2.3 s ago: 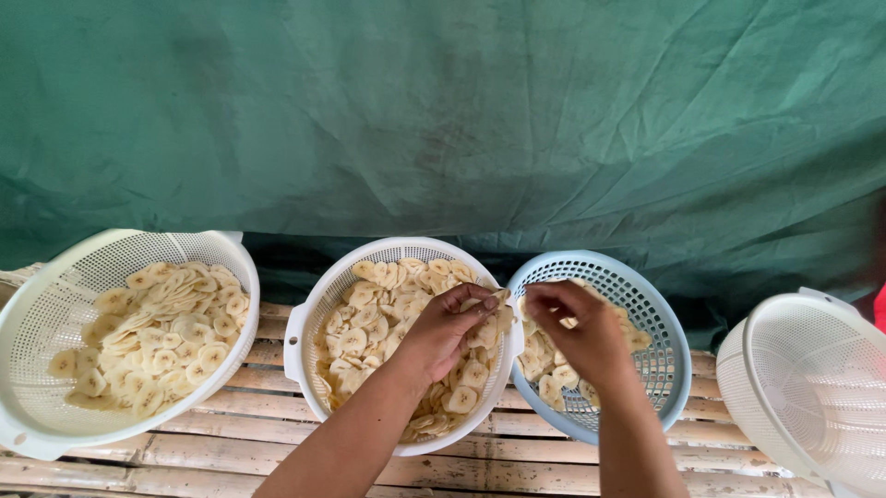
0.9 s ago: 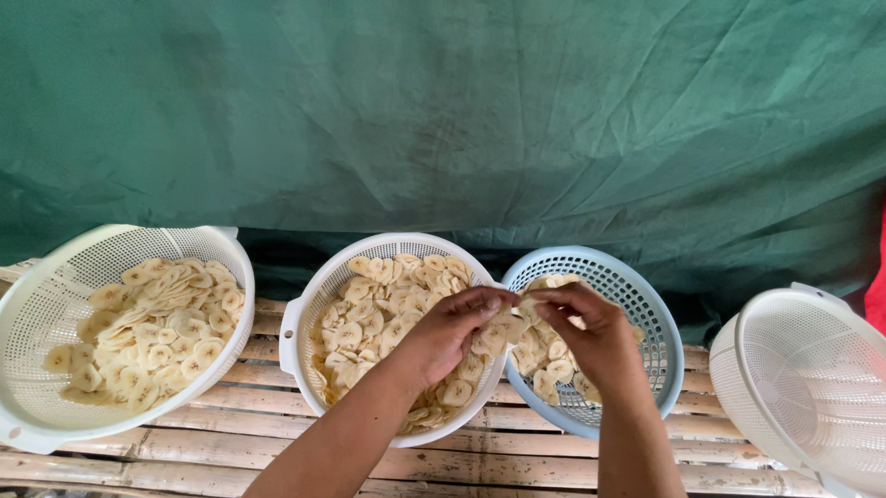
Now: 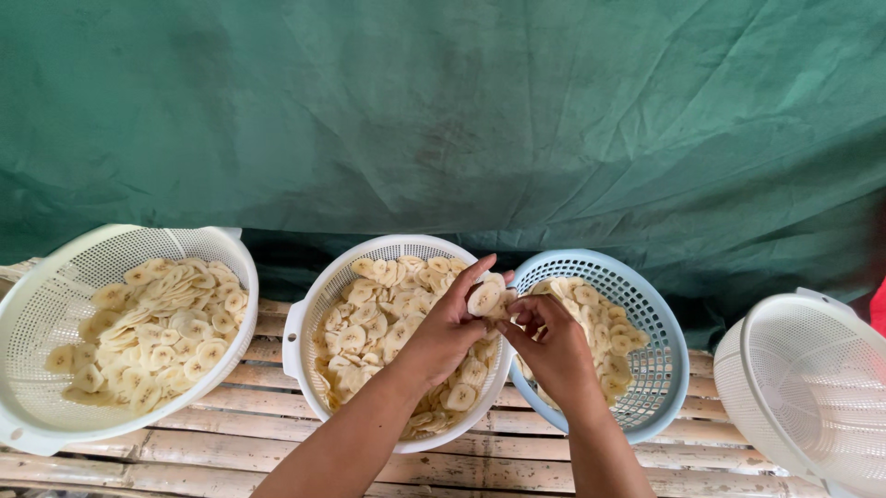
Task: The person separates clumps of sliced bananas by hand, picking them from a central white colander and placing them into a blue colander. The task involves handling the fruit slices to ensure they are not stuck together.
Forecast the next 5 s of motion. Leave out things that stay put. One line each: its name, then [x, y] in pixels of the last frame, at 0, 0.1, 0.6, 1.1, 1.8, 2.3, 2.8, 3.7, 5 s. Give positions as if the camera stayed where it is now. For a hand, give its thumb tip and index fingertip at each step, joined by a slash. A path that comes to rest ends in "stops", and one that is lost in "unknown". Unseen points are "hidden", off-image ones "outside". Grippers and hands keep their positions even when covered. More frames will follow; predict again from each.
clump of banana slices: [489, 299] [488, 297] [491, 299] [490, 301] [511, 329] [496, 310] [504, 314] [500, 315] [497, 313]
left hand: [488, 330]/[494, 260] [486, 329]/[495, 259] [487, 319]/[489, 257] [488, 324]/[491, 261] [494, 302]/[516, 303] [490, 302]/[491, 299] [500, 312]/[499, 304] [499, 314]/[502, 297] [489, 304]/[493, 291]
right hand: [499, 326]/[510, 311] [497, 327]/[511, 317] [564, 300]/[563, 288] [516, 309]/[520, 303] [540, 302]/[540, 297] [595, 284]/[590, 282] [611, 292]/[615, 273] [583, 298]/[585, 283] [516, 306]/[513, 289]

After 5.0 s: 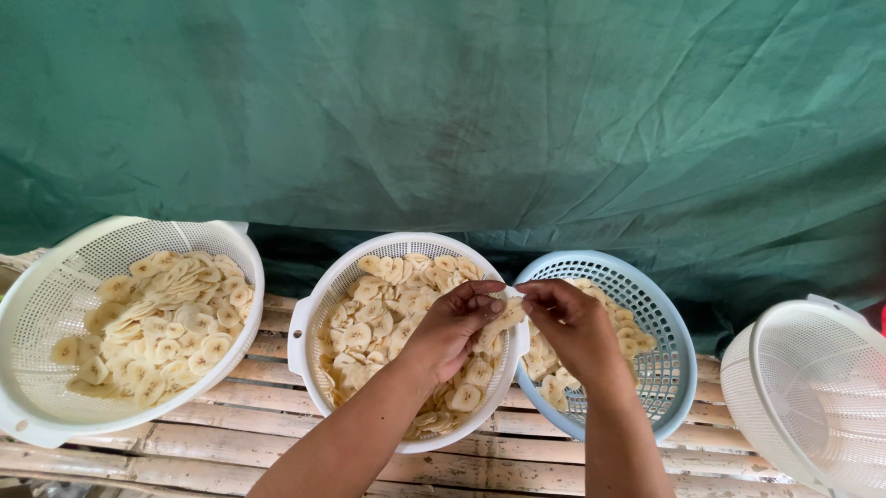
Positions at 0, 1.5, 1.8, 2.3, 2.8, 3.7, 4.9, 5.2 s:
clump of banana slices: [505, 314] [483, 303] [485, 296] [475, 290] [474, 290] [479, 296] [481, 288] [489, 285]
left hand: [498, 305]/[502, 292] [488, 316]/[478, 264] [476, 299]/[472, 267] [475, 299]/[472, 269] [476, 298]/[471, 267] [480, 303]/[477, 267] [490, 302]/[490, 294] [487, 302]/[486, 296]
right hand: [525, 308]/[522, 290] [495, 297]/[496, 287] [546, 281]/[552, 267] [489, 302]/[481, 283] [487, 300]/[485, 286] [501, 296]/[497, 282] [499, 279]/[495, 274] [510, 274]/[507, 271]

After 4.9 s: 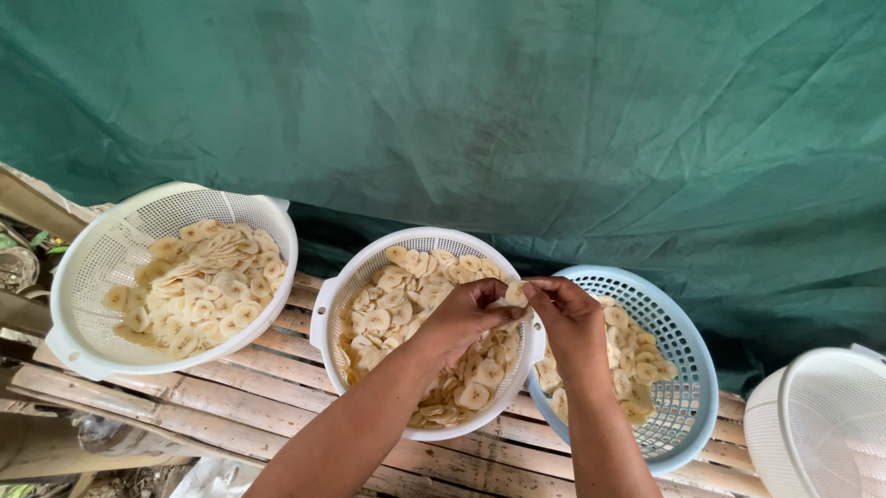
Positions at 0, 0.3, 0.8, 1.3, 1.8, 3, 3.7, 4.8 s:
clump of banana slices: [511, 297] [519, 295] [519, 295] [523, 315] [518, 306] [512, 315] [510, 314] [519, 308]
left hand: [518, 313]/[519, 305] [515, 312]/[514, 306] [518, 311]/[515, 306] [513, 321]/[530, 294] [502, 316]/[514, 283] [500, 318]/[514, 292] [505, 315]/[514, 292] [505, 314]/[513, 282]
right hand: [530, 290]/[526, 285] [541, 287]/[538, 283] [607, 295]/[619, 290] [598, 302]/[589, 300] [524, 314]/[534, 289] [522, 313]/[525, 302] [632, 324]/[631, 308] [527, 318]/[533, 295]

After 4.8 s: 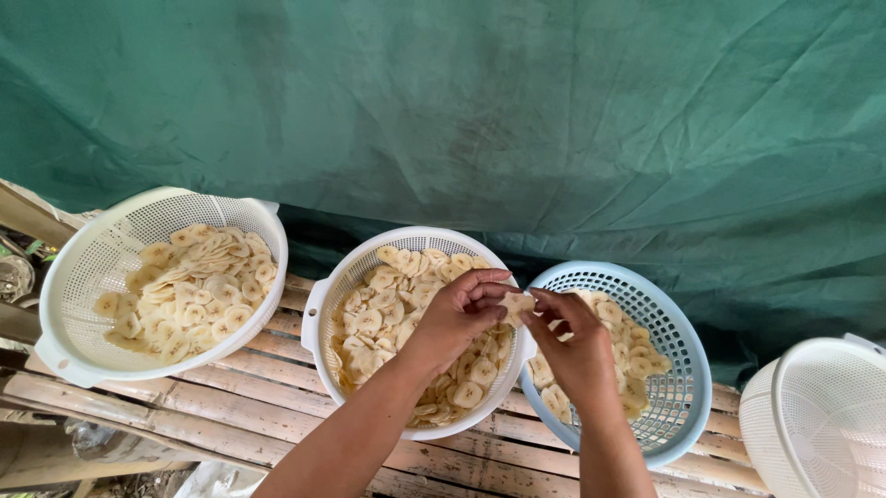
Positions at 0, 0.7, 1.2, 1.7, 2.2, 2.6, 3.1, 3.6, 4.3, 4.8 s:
clump of banana slices: [516, 306] [506, 303] [511, 310] [519, 309] [507, 304] [503, 301] [502, 298] [537, 317] hidden hidden
clump of banana slices: hidden hidden hidden hidden hidden hidden hidden hidden [482, 355] [490, 315]
left hand: [502, 312]/[510, 279] [497, 304]/[502, 282] [501, 309]/[506, 283] [509, 311]/[513, 281] [501, 301]/[499, 274] [498, 303]/[505, 281] [482, 295]/[492, 276] [526, 320]/[531, 297] [487, 384]/[492, 361] [483, 314]/[488, 289]
right hand: [525, 316]/[530, 293] [611, 300]/[615, 290] [528, 320]/[527, 305] [541, 317]/[538, 301] [563, 300]/[565, 284] [516, 313]/[521, 306] [545, 316]/[549, 309] [542, 327]/[539, 306] [597, 312]/[599, 304] [519, 335]/[513, 310]

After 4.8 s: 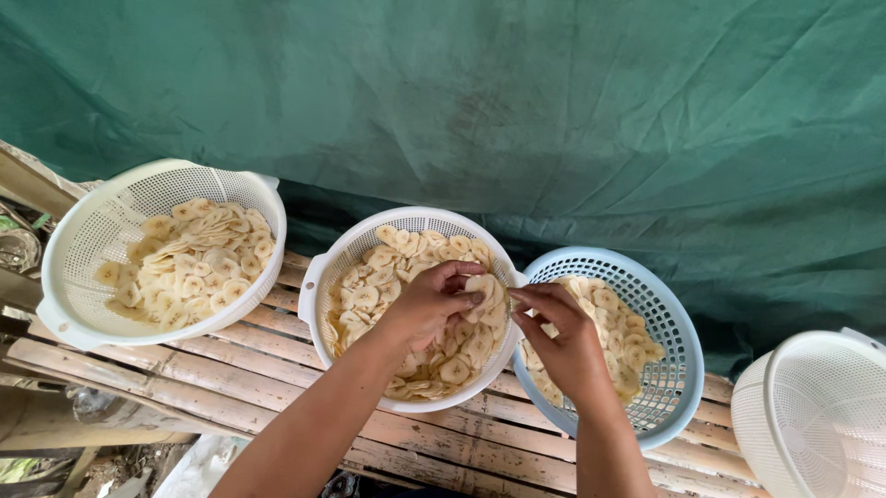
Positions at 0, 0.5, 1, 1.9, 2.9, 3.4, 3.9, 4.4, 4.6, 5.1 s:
clump of banana slices: [486, 299] [486, 306] [489, 303] [495, 306] [482, 291] [493, 298] [494, 293] [490, 285] [491, 284] [521, 285]
left hand: [480, 298]/[486, 273] [477, 309]/[497, 281] [484, 309]/[496, 287] [483, 301]/[493, 277] [466, 290]/[473, 273] [476, 292]/[482, 276] [482, 301]/[485, 279] [475, 296]/[479, 265] [474, 287]/[481, 265] [504, 279]/[512, 256]
right hand: [514, 318]/[509, 293] [497, 323]/[495, 301] [504, 316]/[500, 296] [516, 304]/[512, 290] [490, 320]/[492, 310] [506, 323]/[510, 299] [597, 309]/[601, 293] [497, 276]/[494, 273] [506, 283]/[502, 273] [569, 295]/[573, 274]

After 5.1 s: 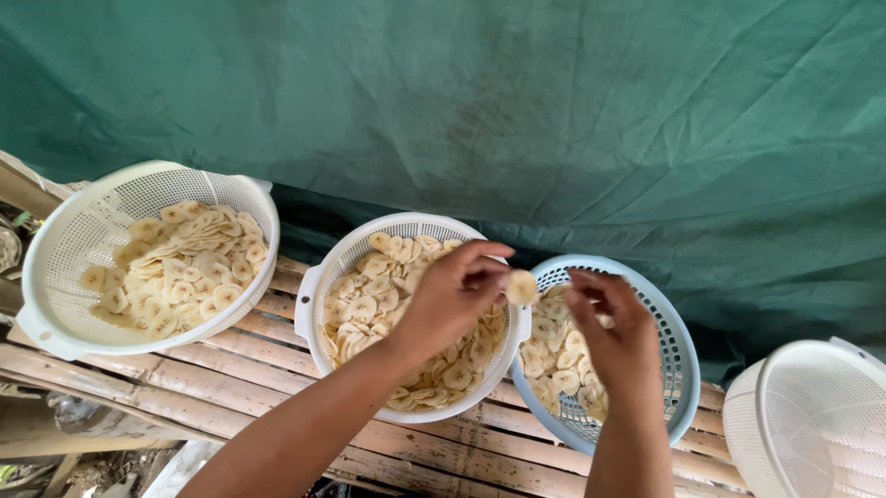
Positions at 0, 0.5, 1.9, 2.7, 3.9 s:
clump of banana slices: hidden [429, 312] [477, 290] [494, 316] [490, 315]
left hand: [504, 281]/[511, 258] [450, 347]/[443, 309] [475, 291]/[484, 277] [485, 307]/[484, 305] [495, 316]/[498, 307]
right hand: [566, 296]/[570, 275] [604, 283]/[605, 277] [508, 299]/[508, 284] [515, 316]/[514, 312] [612, 317]/[611, 296]

